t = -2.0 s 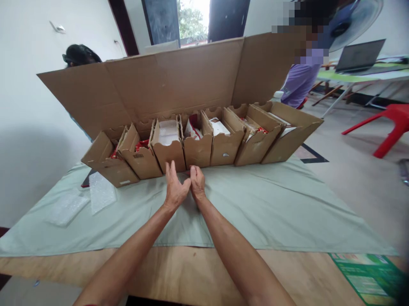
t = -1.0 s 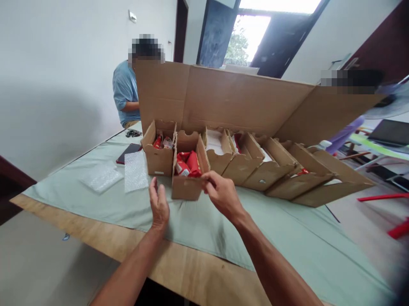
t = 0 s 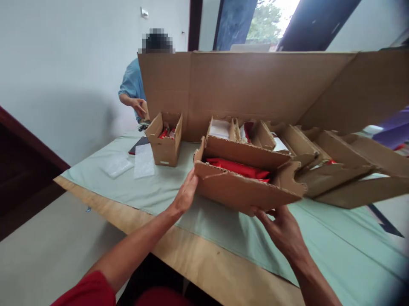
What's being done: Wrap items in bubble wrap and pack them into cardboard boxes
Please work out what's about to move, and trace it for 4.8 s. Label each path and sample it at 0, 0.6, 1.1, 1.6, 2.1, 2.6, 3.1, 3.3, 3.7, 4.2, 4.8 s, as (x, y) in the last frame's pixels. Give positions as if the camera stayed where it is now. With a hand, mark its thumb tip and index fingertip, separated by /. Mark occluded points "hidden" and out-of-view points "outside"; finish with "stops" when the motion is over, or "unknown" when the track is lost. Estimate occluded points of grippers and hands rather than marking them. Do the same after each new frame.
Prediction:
bubble wrap sheet: (144, 161) (144, 160) (182, 218) (213, 228) (208, 223) (203, 223) (221, 252) (216, 251) (216, 250) (216, 250) (216, 247)
left hand: (196, 178)/(200, 168) (145, 172)/(145, 174) (177, 200)/(179, 202) (191, 201)/(185, 206) (197, 211)/(183, 217) (199, 209)/(187, 219) (193, 236)/(171, 241) (192, 239)/(170, 243) (179, 241)/(161, 254) (211, 245)/(211, 221) (195, 256)/(198, 232)
right hand: (251, 206)/(257, 201) (257, 213)/(256, 203) (242, 231)/(235, 206) (242, 226)/(239, 224) (227, 243)/(225, 233) (225, 237)/(226, 238) (248, 220)/(247, 229) (246, 220)/(239, 213) (241, 220)/(237, 210) (229, 248)/(229, 226) (251, 296)/(239, 290)

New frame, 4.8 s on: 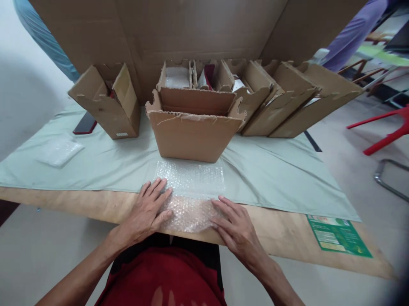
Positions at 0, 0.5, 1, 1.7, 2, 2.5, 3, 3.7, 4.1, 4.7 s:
bubble wrap sheet: (190, 196) (194, 188) (194, 185) (191, 196) (182, 199) (174, 203) (169, 195) (170, 187) (167, 185) (167, 180)
left hand: (171, 210)/(173, 190) (162, 186)/(164, 179) (161, 179)/(157, 171) (160, 179)/(159, 174) (158, 166)/(162, 158) (167, 205)/(175, 205) (167, 235)/(168, 194) (159, 197)/(161, 183) (158, 197)/(158, 182) (159, 185)/(162, 180)
right hand: (219, 222)/(210, 222) (221, 191)/(225, 175) (227, 186)/(227, 175) (218, 190)/(220, 175) (209, 210)/(199, 196) (194, 228)/(185, 220) (192, 206)/(188, 200) (186, 198)/(187, 201) (182, 207)/(172, 202) (175, 200)/(167, 194)

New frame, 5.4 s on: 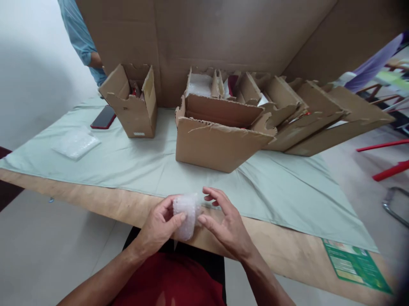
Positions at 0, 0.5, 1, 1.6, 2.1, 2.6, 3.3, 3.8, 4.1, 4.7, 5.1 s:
cardboard box with red snack packets: (221, 133) (221, 133) (222, 137) (219, 135) (219, 127) (217, 137) (221, 135) (153, 149) (144, 142) (156, 130) (166, 108)
bubble wrap sheet: (186, 215) (220, 220) (201, 167) (184, 118) (187, 126) (170, 135) (126, 160) (126, 160) (126, 160) (126, 160) hidden
left hand: (187, 211)/(188, 199) (201, 158)/(207, 142) (200, 152)/(209, 152) (197, 151)/(208, 150) (190, 151)/(199, 138) unknown
right hand: (196, 216)/(198, 192) (222, 214)/(217, 210) unknown

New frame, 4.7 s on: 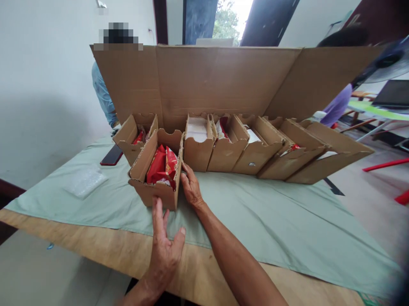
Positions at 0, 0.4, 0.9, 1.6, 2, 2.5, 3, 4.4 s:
cardboard box with red snack packets: (159, 170) (167, 149) (166, 141) stops
cardboard box with red and white snack packets: (135, 136) (135, 136) (135, 136) (119, 157) (175, 204) (186, 193) (219, 170) (214, 175)
long bubble wrap sheet: (84, 183) (84, 183) (84, 183) (84, 183) (84, 183) (84, 183) (84, 183) (210, 217)
left hand: (179, 225)/(159, 200) (183, 185)/(168, 163) (155, 207)/(156, 196) (103, 192)/(101, 186) (112, 204)/(116, 194) (155, 216)/(149, 196) (154, 192)/(151, 177) (159, 216)/(159, 200)
right hand: (182, 173)/(180, 164) (193, 170)/(187, 166) (180, 176)/(177, 179) (144, 171)/(140, 175) (233, 202)/(229, 183) (209, 227)/(210, 205) (225, 202)/(227, 196) (229, 228)/(219, 219)

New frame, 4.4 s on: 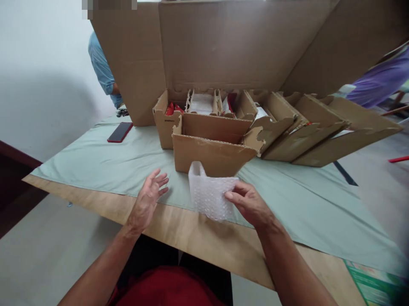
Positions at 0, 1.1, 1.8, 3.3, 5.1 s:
long bubble wrap sheet: (212, 194) (182, 217) (186, 212) (180, 227) (212, 246)
left hand: (160, 181)/(162, 171) (176, 208)/(176, 208) (163, 189)/(163, 180) (224, 189)/(226, 188) (149, 194)/(155, 179)
right hand: (225, 193)/(217, 188) (207, 227)/(198, 194) (236, 184)/(235, 177) (231, 199)/(232, 177) unknown

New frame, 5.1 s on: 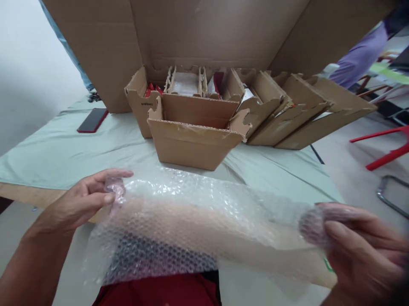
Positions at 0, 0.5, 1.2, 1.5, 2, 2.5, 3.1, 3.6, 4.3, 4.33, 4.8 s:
long bubble wrap sheet: (201, 228) (196, 207) (197, 205) (201, 206) (197, 202) (198, 198) (195, 202) (179, 205) (143, 203) (142, 203) (127, 168)
left hand: (125, 190)/(132, 173) (141, 180)/(140, 164) (157, 201)/(157, 182) (162, 218)/(165, 196) (147, 237)/(155, 195) (146, 189)/(145, 178) (145, 191)/(141, 192) (124, 176)/(122, 159) (139, 199)/(147, 192) (137, 203)/(147, 193) (126, 190)/(121, 173)

